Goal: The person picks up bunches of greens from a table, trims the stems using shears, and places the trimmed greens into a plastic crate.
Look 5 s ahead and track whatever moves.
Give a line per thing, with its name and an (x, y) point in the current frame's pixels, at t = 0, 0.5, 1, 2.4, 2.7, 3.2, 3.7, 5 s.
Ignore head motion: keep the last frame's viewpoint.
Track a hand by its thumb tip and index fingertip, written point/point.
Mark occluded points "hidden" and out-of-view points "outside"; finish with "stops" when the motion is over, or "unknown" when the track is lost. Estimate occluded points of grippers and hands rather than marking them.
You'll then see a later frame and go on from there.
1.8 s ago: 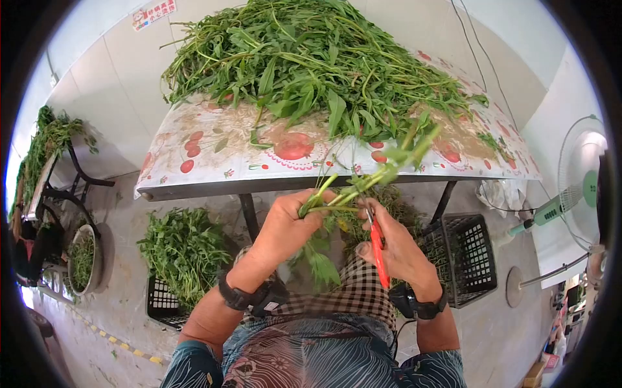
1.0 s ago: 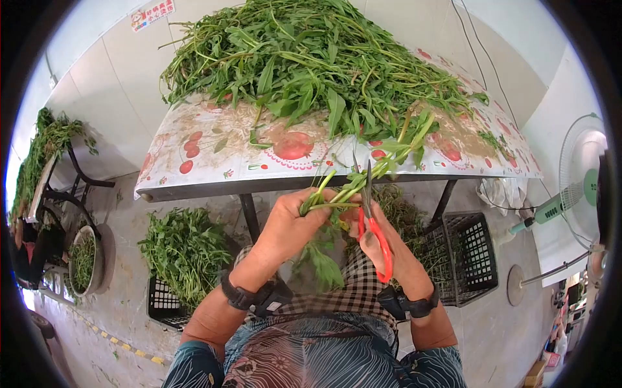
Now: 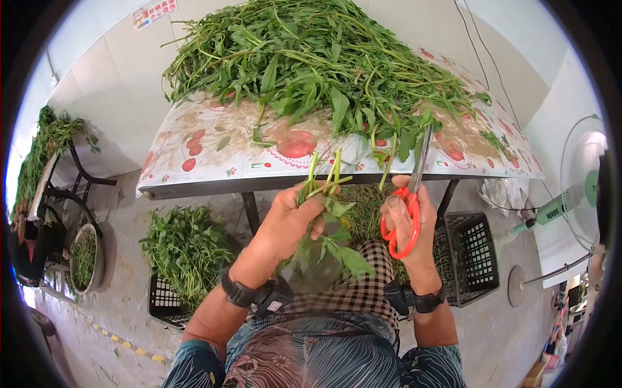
red-handled scissors: (411, 194) (411, 198) (470, 150) (450, 147) (456, 145) (458, 145) (450, 138) (455, 126)
bunch of leafy green stems: (319, 206) (268, 188) (229, 218) (148, 292) (187, 312) hidden hidden hidden
short leafy stem piece: (393, 155) (393, 155) (393, 155) (393, 155) (393, 155) (393, 155) (393, 155) (434, 141)
left hand: (323, 198)/(336, 191) (249, 161)/(270, 149) (226, 212)/(239, 196) (153, 294)/(149, 288) (181, 314)/(179, 308) (158, 275)/(160, 272) (216, 177)/(223, 169) (329, 137)/(330, 138)
right hand: (391, 199)/(395, 183) (392, 205)/(393, 188) (465, 140)/(459, 128) (454, 124)/(448, 132) (456, 124)/(450, 127) (460, 127)/(451, 127) (437, 133)/(437, 123) (441, 130)/(444, 115)

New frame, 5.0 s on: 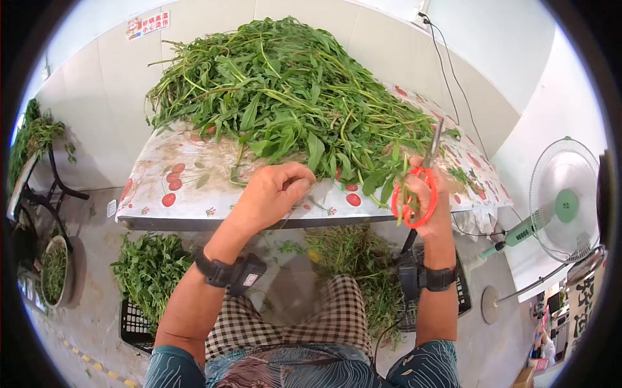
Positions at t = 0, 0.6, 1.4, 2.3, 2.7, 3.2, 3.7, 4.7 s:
red-handled scissors: (424, 173) (353, 161) (363, 158) (363, 163) (364, 164) (364, 163) (395, 147) (399, 148)
short leafy stem piece: (403, 186) (325, 181) (313, 178) (309, 181) (303, 169) (324, 180) (313, 186) hidden
left hand: (306, 185)/(306, 185) (321, 207)/(310, 198) (307, 197)/(304, 192) (304, 198)/(309, 196) (301, 186)/(308, 165) (304, 187)/(307, 185) (302, 191)/(307, 192) (309, 185)/(314, 193)
right hand: (410, 177)/(414, 162) (334, 175)/(341, 148) (368, 165)/(367, 150) (362, 172)/(364, 154) (361, 171)/(362, 152) (361, 174)/(364, 154) (384, 149)/(390, 140) (386, 163)/(384, 140)

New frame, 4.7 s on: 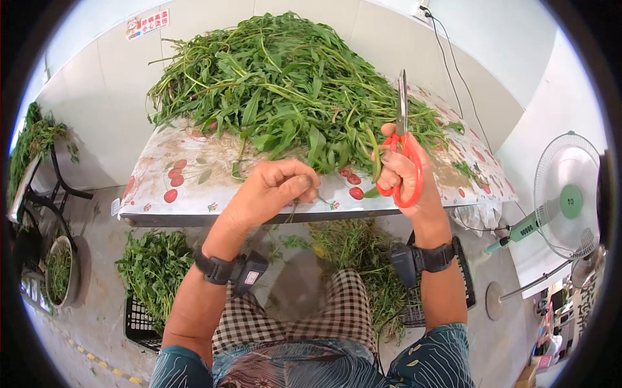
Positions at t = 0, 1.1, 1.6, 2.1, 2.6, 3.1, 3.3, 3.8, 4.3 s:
red-handled scissors: (401, 141) (405, 112) (486, 119) (324, 225) (396, 175) (418, 149) (429, 144) (451, 136) (431, 166)
long thick green stem with leafy tip: (375, 155) (388, 137) (413, 142) (272, 175) (275, 143) (296, 151) (302, 153) (308, 167) (298, 153)
left hand: (310, 178)/(316, 186) (309, 179)/(315, 187) (308, 175)/(315, 185) (269, 156)/(282, 161) (273, 154)/(285, 168) (290, 176)/(296, 193) (295, 177)/(300, 196) (304, 181)/(303, 207) (294, 167)/(300, 187)
right hand: (388, 155)/(386, 132) (387, 120)/(394, 104) (456, 118)/(462, 96) (308, 242)/(303, 213) (404, 185)/(373, 156) (419, 154)/(404, 133) (432, 142)/(413, 125) (459, 133)/(428, 129) (444, 159)/(413, 149)

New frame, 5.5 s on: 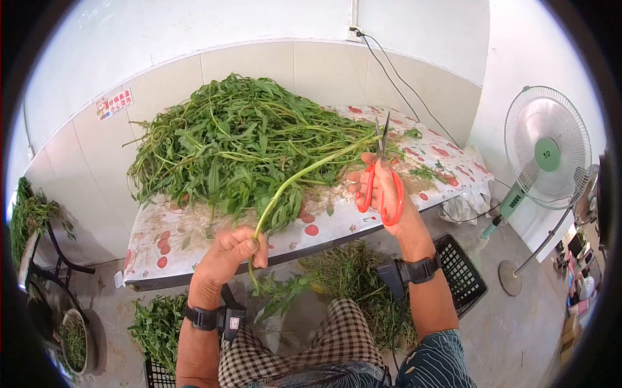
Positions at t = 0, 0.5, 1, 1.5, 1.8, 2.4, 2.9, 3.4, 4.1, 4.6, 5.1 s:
red-handled scissors: (379, 165) (388, 174) (314, 237) (313, 240) (318, 227) (312, 217) (285, 224) (297, 214) (309, 260) (308, 260) (301, 259)
long thick green stem with leafy tip: (259, 225) (232, 214) (232, 221) (187, 207) (158, 198) (229, 204) (255, 207) (272, 234) (247, 232) (247, 235) (213, 228)
left hand: (257, 241)/(263, 255) (226, 219)/(244, 220) (225, 220)/(241, 219) (176, 193)/(183, 183) (135, 182)/(147, 172) (231, 207)/(245, 212) (257, 211)/(269, 207) (266, 243)/(278, 247) (239, 235)/(248, 231) (239, 236)/(250, 229) (208, 231)/(221, 223)
right hand: (385, 158)/(363, 161) (390, 164)/(370, 170) (307, 255)/(302, 231) (308, 254)/(303, 237) (311, 244)/(306, 222) (295, 238)/(299, 205) (268, 236)/(271, 204) (278, 226)/(280, 204) (312, 256)/(298, 259) (310, 273)/(298, 256) (301, 267)/(291, 256)

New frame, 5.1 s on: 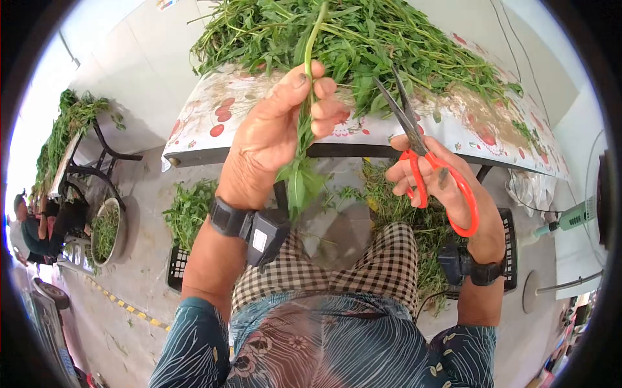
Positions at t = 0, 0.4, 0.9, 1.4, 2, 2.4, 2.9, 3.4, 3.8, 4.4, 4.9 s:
red-handled scissors: (421, 153) (416, 155) (407, 146) (449, 119) (404, 107) (368, 169) (397, 160) (391, 151) (393, 150) (398, 153) (408, 152)
long thick green stem with leafy tip: (309, 78) (363, 121) (369, 132) (314, 112) (306, 109) (313, 113) (319, 133) (335, 142) (337, 144) (336, 144) (318, 133)
bare cut green stalk: hidden hidden hidden (379, 56) (377, 64) (339, 94) (356, 90) (374, 104) (375, 107) (376, 109) (350, 106)
left hand: (301, 79)/(321, 74) (360, 130)/(364, 129) (366, 142)/(369, 141) (337, 100)/(344, 105) (331, 96)/(345, 95) (340, 101)/(353, 106) (351, 123)/(362, 136) (366, 139)/(374, 151) (368, 144)/(375, 159) (367, 143)/(372, 160) (350, 126)/(360, 131)
right hand: (434, 161)/(398, 149) (415, 174)/(399, 149) (407, 158)/(388, 142) (425, 125)/(432, 104) (392, 111)/(402, 89) (350, 185)/(358, 149) (377, 186)/(385, 139) (381, 162)/(375, 142) (388, 156)/(378, 151) (387, 160)/(382, 158) (399, 155)/(387, 154)

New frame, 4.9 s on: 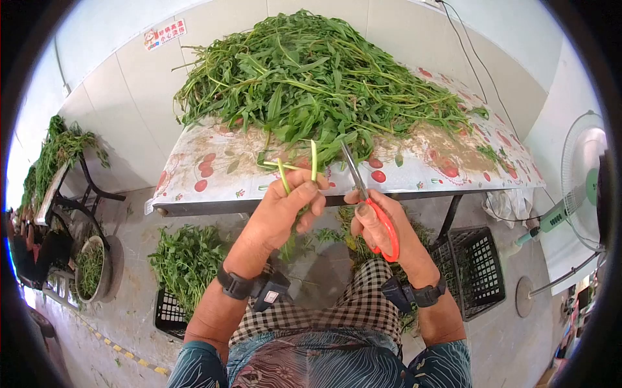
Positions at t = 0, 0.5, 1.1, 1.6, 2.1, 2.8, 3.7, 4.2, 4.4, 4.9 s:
red-handled scissors: (367, 201) (376, 204) (392, 181) (392, 186) (417, 147) (347, 90) (342, 190) (406, 173) (398, 168) (303, 241)
long thick green stem with leafy tip: (289, 191) (285, 190) (281, 189) (281, 190) (264, 175) (263, 165) (265, 171) (254, 176) (250, 197) (211, 255)
bare cut green stalk: (314, 167) (308, 165) (304, 165) (305, 166) (279, 141) (279, 137) (282, 143) (269, 146) (264, 165) (218, 226)
long thin green stem: hidden hidden hidden hidden hidden (313, 86) (285, 130) (274, 148) (270, 164) (231, 212)
left hand: (315, 183)/(325, 187) (312, 180)/(318, 183) (310, 179)/(314, 183) (305, 179)/(315, 184) (282, 153)/(291, 156) (286, 149)/(292, 155) (287, 153)/(298, 154) (273, 156)/(287, 160) (271, 178)/(280, 184) (227, 239)/(239, 246)
right hand: (358, 206)/(351, 203) (370, 211)/(360, 202) (383, 187)/(381, 173) (388, 189)/(375, 188) (399, 153)/(405, 137) (351, 95)/(349, 83) (331, 206)/(328, 173) (396, 174)/(396, 148) (395, 171)/(377, 157) (310, 264)/(288, 236)

